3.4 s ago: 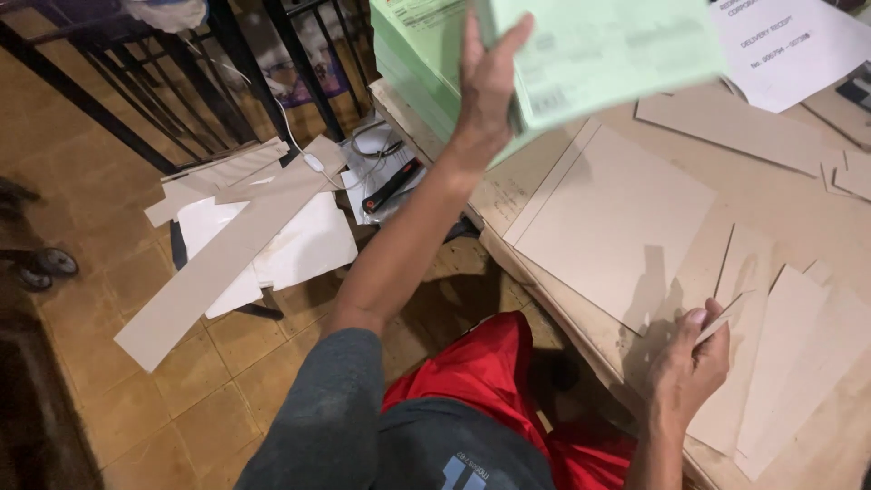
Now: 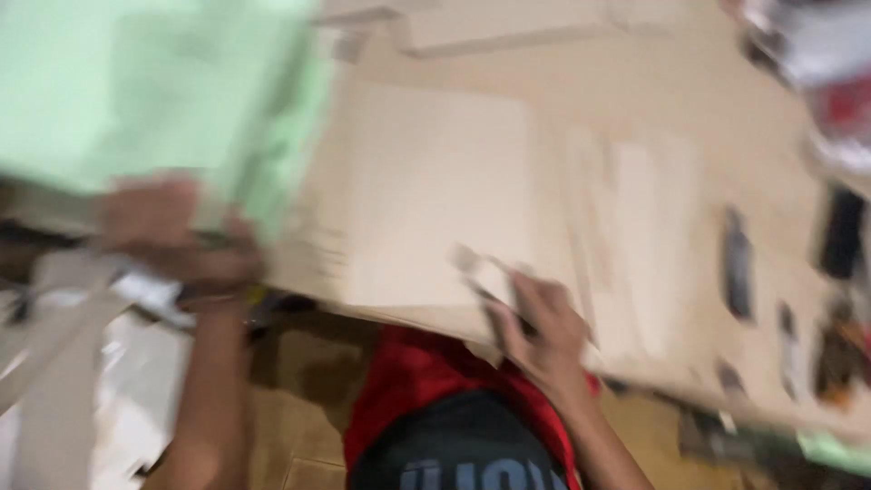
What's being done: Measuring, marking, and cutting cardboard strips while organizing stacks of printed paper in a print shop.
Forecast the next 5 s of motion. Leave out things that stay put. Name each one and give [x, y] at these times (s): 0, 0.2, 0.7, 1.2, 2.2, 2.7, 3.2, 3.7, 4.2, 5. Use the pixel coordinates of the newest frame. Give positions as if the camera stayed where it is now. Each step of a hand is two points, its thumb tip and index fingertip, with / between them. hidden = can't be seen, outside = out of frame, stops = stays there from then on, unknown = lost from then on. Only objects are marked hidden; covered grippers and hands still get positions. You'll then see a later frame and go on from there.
bundle of green printed paper: [122, 88] [235, 128] stops
small marked cardboard measuring strip: [493, 282] [514, 306] [691, 337] [662, 330] [658, 308] [702, 307] [708, 342] [680, 351] stops
long stained cardboard strip: [596, 245] [596, 245] [596, 245] [588, 232] [536, 201] [594, 212] [581, 203] [570, 214] [564, 221] [581, 226]
wide scored cardboard strip: [678, 238] [678, 238] [678, 238] [678, 238] [678, 238] [677, 247] [666, 279] stops
left hand: [230, 215]/[196, 191] [230, 207]/[194, 186] [643, 378]/[631, 311] [605, 360]/[589, 279] [534, 295]/[525, 277] [580, 300]/[579, 305] [552, 288]/[558, 288] [553, 305]/[545, 273] [552, 306]/[544, 277] [574, 315]/[560, 270]
right hand: [499, 308]/[515, 278] [524, 327]/[544, 297] [666, 343]/[694, 317] [659, 356]/[673, 315] [626, 331]/[667, 297] [689, 310]/[699, 290] [702, 345]/[698, 314] [639, 348]/[639, 326] stops

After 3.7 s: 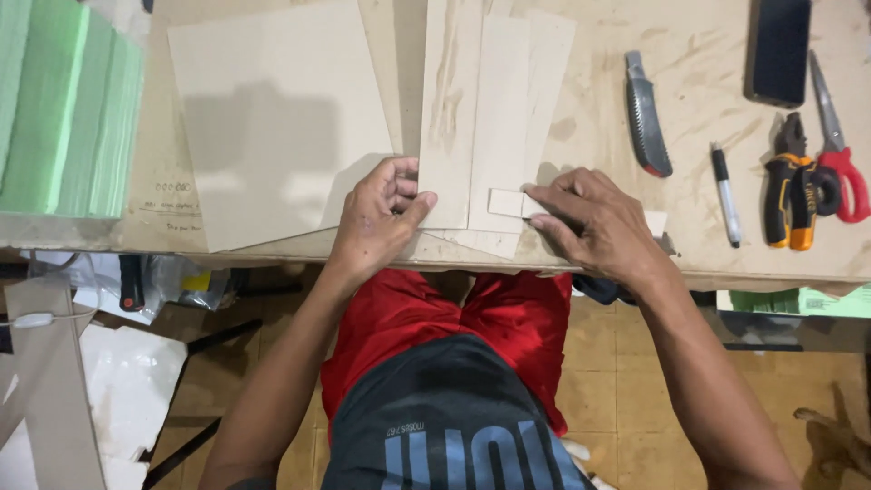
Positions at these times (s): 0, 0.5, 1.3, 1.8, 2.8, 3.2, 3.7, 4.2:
long stained cardboard strip: [448, 102] [444, 111] [464, 112] [468, 116] stops
left hand: [425, 197]/[417, 168] [426, 199]/[416, 172] [449, 201]/[434, 161] [461, 204]/[456, 161] [475, 229]/[475, 205] [473, 221]/[472, 211] [479, 217]/[478, 204] [480, 217]/[479, 205]

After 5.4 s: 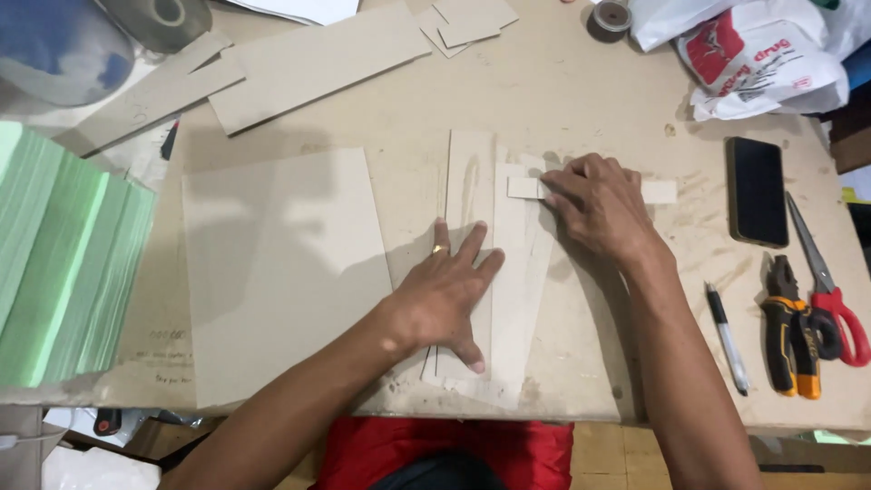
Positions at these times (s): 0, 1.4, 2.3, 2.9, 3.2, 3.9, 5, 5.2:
small marked cardboard measuring strip: [592, 189] [574, 184] [574, 184] [574, 185] [574, 186] [574, 186] [578, 363] [576, 365]
right hand: [554, 200]/[543, 185] [535, 195]/[529, 172] [535, 196]/[528, 174] [535, 196]/[527, 174] [535, 198]/[527, 175] [535, 197]/[525, 176] [540, 378]/[527, 345] [535, 379]/[525, 345]

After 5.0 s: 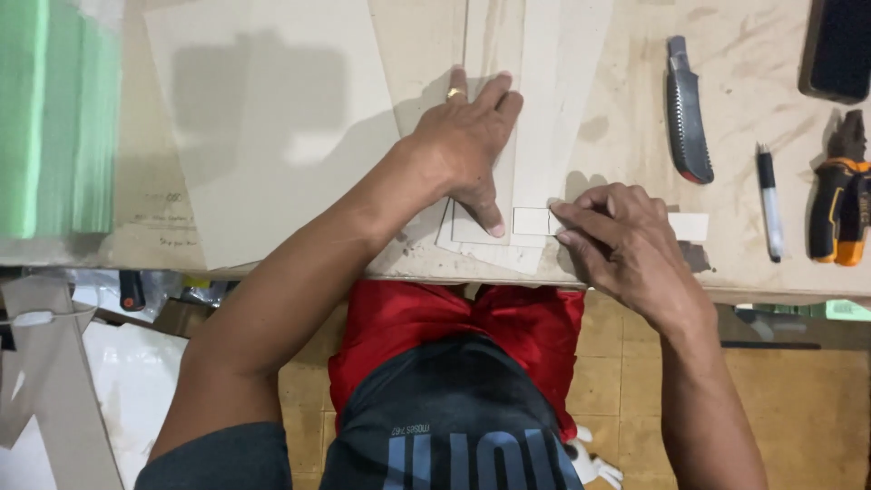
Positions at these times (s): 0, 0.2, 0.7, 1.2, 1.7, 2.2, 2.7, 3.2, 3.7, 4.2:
left hand: [498, 237]/[514, 101] [498, 236]/[515, 99] [500, 237]/[516, 96] [500, 238]/[515, 96] [503, 229]/[515, 97] [520, 201]/[514, 95] [522, 201]/[515, 92] [524, 201]/[512, 98] [508, 228]/[512, 102] [508, 230]/[515, 98]

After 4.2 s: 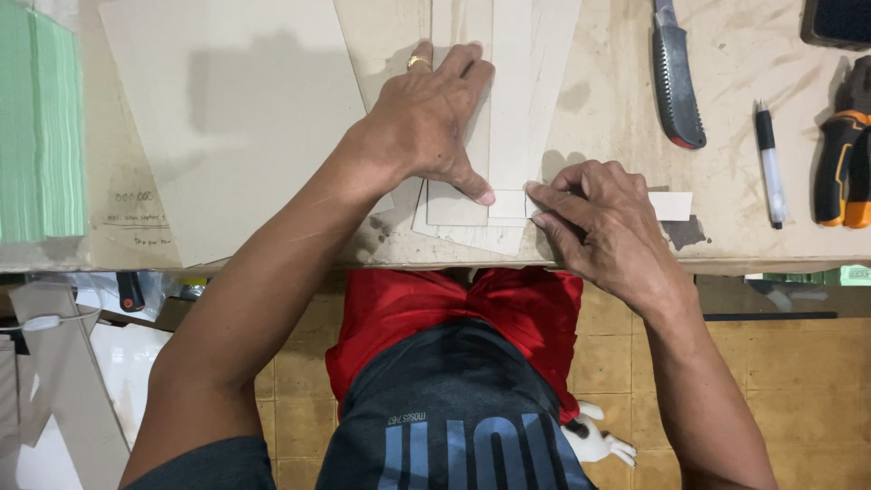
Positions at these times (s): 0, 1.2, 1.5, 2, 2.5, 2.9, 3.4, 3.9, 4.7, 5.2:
small marked cardboard measuring strip: [589, 204] outside outside outside outside outside outside stops
long stained cardboard strip: [461, 93] [457, 65] stops
left hand: [487, 211]/[487, 71] [478, 199]/[487, 71] stops
right hand: [538, 223]/[526, 189] outside outside outside stops

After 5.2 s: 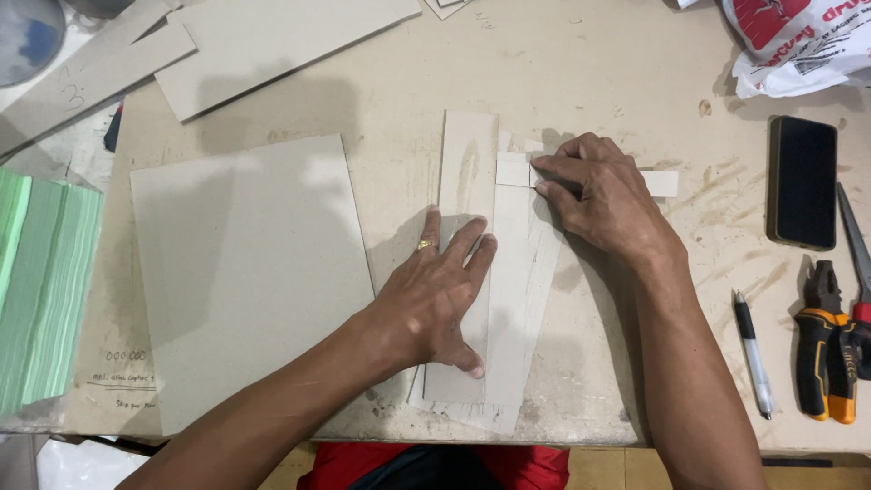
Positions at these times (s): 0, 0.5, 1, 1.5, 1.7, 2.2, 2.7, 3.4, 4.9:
small marked cardboard measuring strip: [587, 178] [586, 179] [588, 180] [608, 298] [588, 378] [582, 389] [586, 390] [681, 327] [729, 258]
gray utility knife: hidden hidden hidden [657, 284] [657, 284] [657, 284] [657, 284] [657, 284] [564, 329]
left hand: [477, 378]/[489, 246] [474, 377]/[488, 249] [474, 380]/[487, 250] [475, 376]/[489, 247] [474, 375]/[487, 248] [483, 376]/[490, 242] [483, 383]/[490, 246] [478, 377]/[489, 243] [466, 355]/[480, 236]
right hand: [548, 188]/[534, 164] [548, 188]/[531, 164] [548, 190]/[531, 168] [559, 298]/[561, 293] [544, 396]/[530, 360] [535, 394]/[524, 363] [536, 395]/[524, 363] [631, 319]/[635, 298] [564, 337]/[583, 293]

